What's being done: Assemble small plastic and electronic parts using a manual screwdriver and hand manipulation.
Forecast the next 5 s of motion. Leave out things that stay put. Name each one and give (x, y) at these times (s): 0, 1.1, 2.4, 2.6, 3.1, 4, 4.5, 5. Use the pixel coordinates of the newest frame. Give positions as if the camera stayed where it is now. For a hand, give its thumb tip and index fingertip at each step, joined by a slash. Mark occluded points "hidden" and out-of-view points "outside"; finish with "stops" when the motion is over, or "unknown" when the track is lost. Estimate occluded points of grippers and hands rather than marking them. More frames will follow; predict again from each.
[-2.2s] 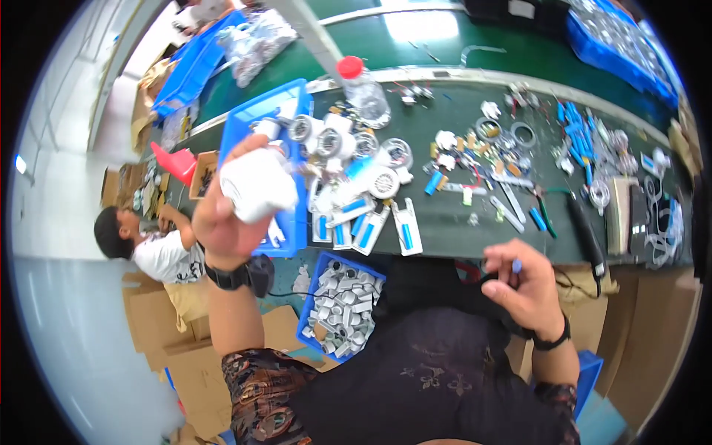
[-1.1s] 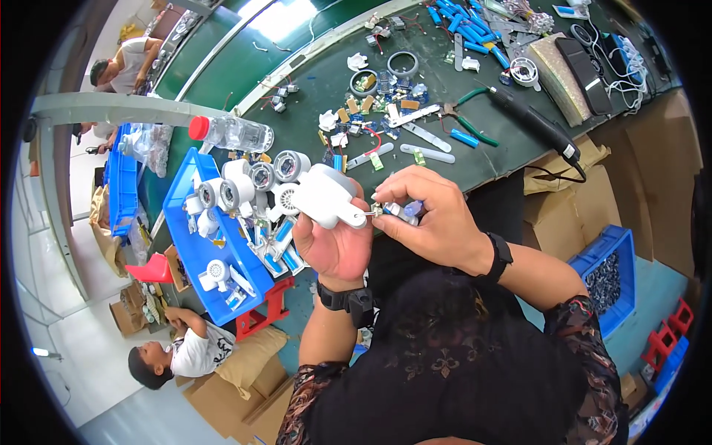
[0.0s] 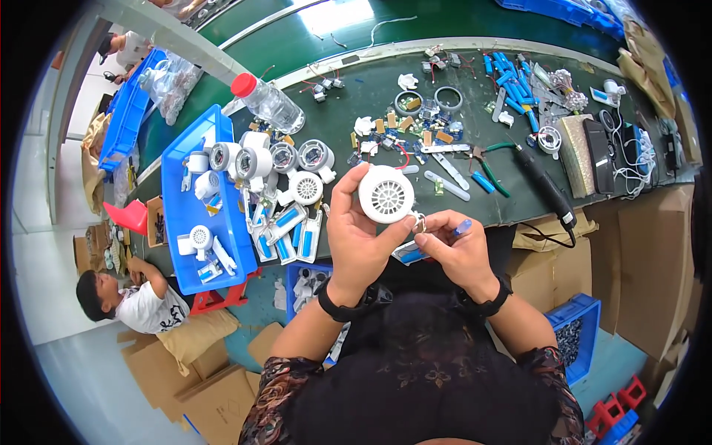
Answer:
white mini fan with wired battery handle: (386, 195) (382, 202) (399, 212) (397, 211) (402, 213) (404, 217) (403, 217) (395, 209)
small screwdriver with clear blue handle: (462, 228) (464, 247) (482, 238) (475, 242) (455, 254) (461, 238) (474, 233) (484, 237)
left hand: (409, 219)/(365, 163) (409, 231)/(372, 160) (427, 229)/(398, 181) (425, 228)/(394, 179) (435, 227)/(396, 178) (435, 226)/(398, 183) (426, 232)/(403, 189) (423, 224)/(394, 179)
right hand: (418, 238)/(419, 228) (425, 246)/(429, 225) (443, 234)/(453, 226) (437, 236)/(447, 229) (427, 241)/(437, 230) (432, 232)/(439, 224) (439, 226)/(446, 222) (448, 230)/(455, 220)

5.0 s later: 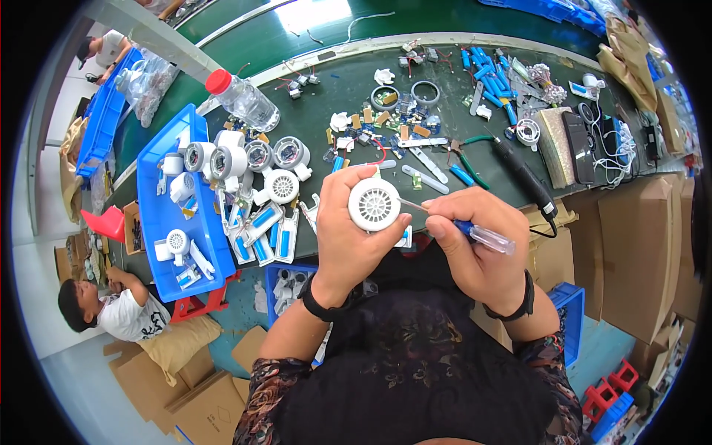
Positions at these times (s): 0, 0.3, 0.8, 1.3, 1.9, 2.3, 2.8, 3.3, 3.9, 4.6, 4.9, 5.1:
white mini fan with wired battery handle: (374, 204) (376, 205) (330, 187) (304, 188) (343, 193) (301, 197) (293, 199) (290, 200) (288, 200) (269, 208) (141, 256) (155, 238)
small screwdriver with clear blue handle: (467, 228) (463, 231) (438, 202) (385, 267) (408, 259) (343, 285) (338, 281) (333, 279) (329, 281) (362, 287) (388, 266) (393, 261)
left hand: (403, 218)/(372, 173) (404, 219)/(373, 174) (319, 197)/(327, 153) (293, 210)/(293, 152) (365, 217)/(302, 160) (256, 226)/(287, 161) (249, 220)/(283, 159) (246, 217)/(282, 159) (244, 218)/(279, 161) (216, 249)/(235, 182) (125, 277)/(112, 251) (147, 243)/(134, 237)
right hand: (430, 222)/(437, 213) (423, 229)/(436, 215) (415, 210)/(402, 205) (354, 256)/(360, 231) (364, 244)/(370, 230) (359, 248)/(354, 239) (353, 246)/(355, 244) (348, 247)/(352, 247) (342, 247)/(348, 248) (339, 261)/(331, 242) (361, 251)/(361, 233) (368, 246)/(369, 230)

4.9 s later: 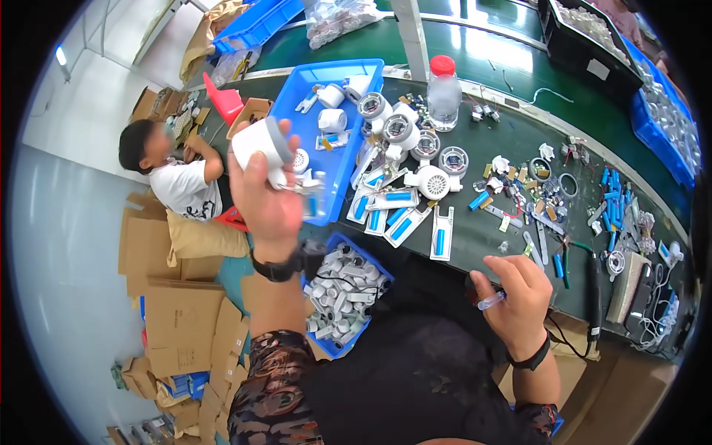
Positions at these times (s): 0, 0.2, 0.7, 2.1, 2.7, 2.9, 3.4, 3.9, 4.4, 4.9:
white mini fan with wired battery handle: (263, 147) (277, 141) (302, 163) (321, 172) stops
white mini fan with wired battery handle: (332, 121) (332, 121) (332, 121) (456, 170) (506, 197) (508, 194) (513, 191) (518, 202) (495, 194) (479, 220)
small screwdriver with clear blue handle: (493, 299) (496, 298) (503, 298) (513, 299) (517, 303) (521, 301) (531, 293) (541, 295) (530, 293) (487, 331)
left hand: (256, 152)/(250, 122) (281, 141)/(265, 128) (329, 171)/(310, 154) (387, 168)/(446, 134) (440, 186)/(503, 173) (460, 187)/(508, 172) (480, 186)/(511, 174) (483, 196)/(511, 185) (449, 179)/(502, 166) (439, 191)/(481, 182)
right hand: (478, 276)/(492, 262) (482, 275)/(496, 264) (492, 277)/(505, 266) (493, 265)/(516, 249) (504, 264)/(518, 256) (505, 261)/(517, 256) (507, 260)/(516, 253) (517, 267)/(529, 257) (503, 269)/(518, 253) (482, 289)/(493, 289)

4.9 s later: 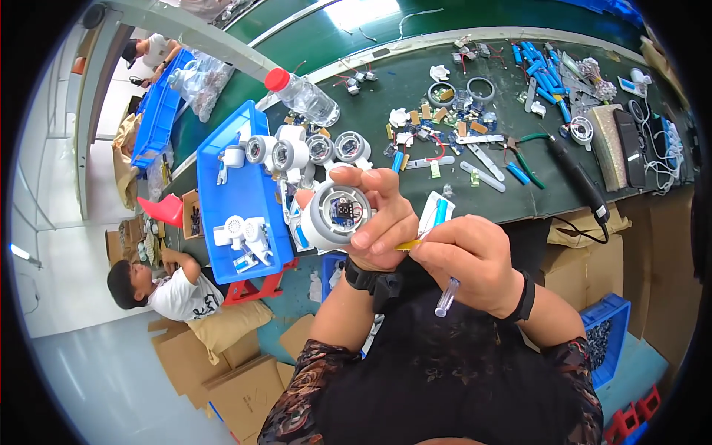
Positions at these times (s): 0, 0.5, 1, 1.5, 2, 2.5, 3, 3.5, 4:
white mini fan with wired battery handle: (335, 215) (339, 197) (333, 212) (332, 218) (349, 203) (465, 140) (622, 146) (622, 117) (622, 71)
small screwdriver with clear blue handle: (447, 296) (458, 277) (434, 299) (435, 310) (451, 296) (520, 255) (629, 192) (665, 181) (652, 158)
white charging cable: (651, 145) (651, 145) (651, 145) (651, 145) (651, 145) (651, 145) (651, 145) (651, 149) (630, 135)
left hand: (308, 202)/(331, 172) (294, 189)/(339, 143) (298, 203)/(334, 157) (301, 201)/(336, 164) (325, 180)/(360, 160) (424, 117)/(489, 108) (621, 187)/(613, 144) (628, 140)/(627, 129) (627, 87)/(631, 88)
right hand: (422, 257)/(424, 254) (433, 233)/(425, 226) (432, 245)/(417, 235) (433, 255)/(415, 246) (444, 252)/(438, 239) (494, 249)/(509, 218) (623, 196)/(641, 175) (657, 171)/(655, 165) (639, 159)/(638, 155)

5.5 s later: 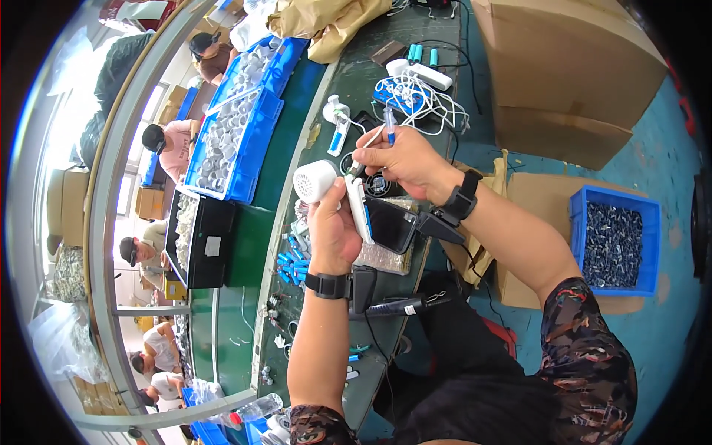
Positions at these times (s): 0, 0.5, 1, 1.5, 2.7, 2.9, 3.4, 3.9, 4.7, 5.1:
white mini fan with wired battery handle: (316, 181) (316, 179) (315, 179) (318, 181) (319, 163) (317, 141) (331, 134) (350, 141) hidden hidden
small screwdriver with clear blue handle: (390, 127) (392, 124) (387, 126) (382, 136) (394, 122) (424, 104) (405, 99) (431, 115) (381, 385) (367, 419)
white charging cable: (376, 136) (377, 134) (373, 135) (369, 141) (376, 122) (391, 140) (392, 127) (383, 135) stops
left hand: (340, 181)/(336, 173) (338, 180)/(336, 173) (337, 183)/(336, 175) (348, 180)/(343, 171) (346, 164)/(336, 155) (336, 145)/(338, 138) (344, 141)/(347, 137) (331, 127)/(335, 140) outside (275, 440)/(259, 438)
right hand: (355, 153)/(359, 146) (355, 150)/(359, 145) (354, 152)/(358, 147) (349, 165)/(352, 157) (367, 141)/(370, 147) (406, 132)/(416, 126) (400, 120)/(406, 106) (412, 136)/(416, 112) (392, 397)/(376, 382) (383, 431)/(367, 420)

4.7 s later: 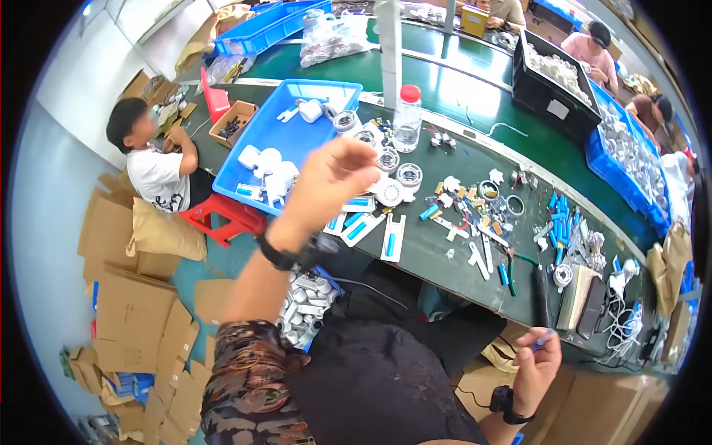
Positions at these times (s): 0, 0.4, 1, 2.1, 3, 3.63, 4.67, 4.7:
white mini fan with wired battery handle: (310, 110) (314, 106) (291, 98) (461, 201) (469, 212) (471, 218) (546, 242) (556, 247)
small screwdriver with clear blue handle: (542, 340) (478, 312) (462, 307) (474, 276) (458, 302) (453, 310) (502, 319) (509, 325)
left hand: (373, 175)/(375, 157) (318, 118)/(313, 95) (295, 110)/(288, 84) (412, 178)/(454, 187) (417, 205)/(461, 200) (425, 202)/(475, 208) (507, 261)/(522, 222) (515, 270)/(529, 226)
right hand: (523, 347)/(533, 330) (455, 327)/(466, 307) (442, 320)/(453, 303) (457, 264)/(466, 254) (454, 269)/(463, 260) (455, 282)/(459, 267) (500, 292)/(515, 287) (509, 295)/(524, 291)

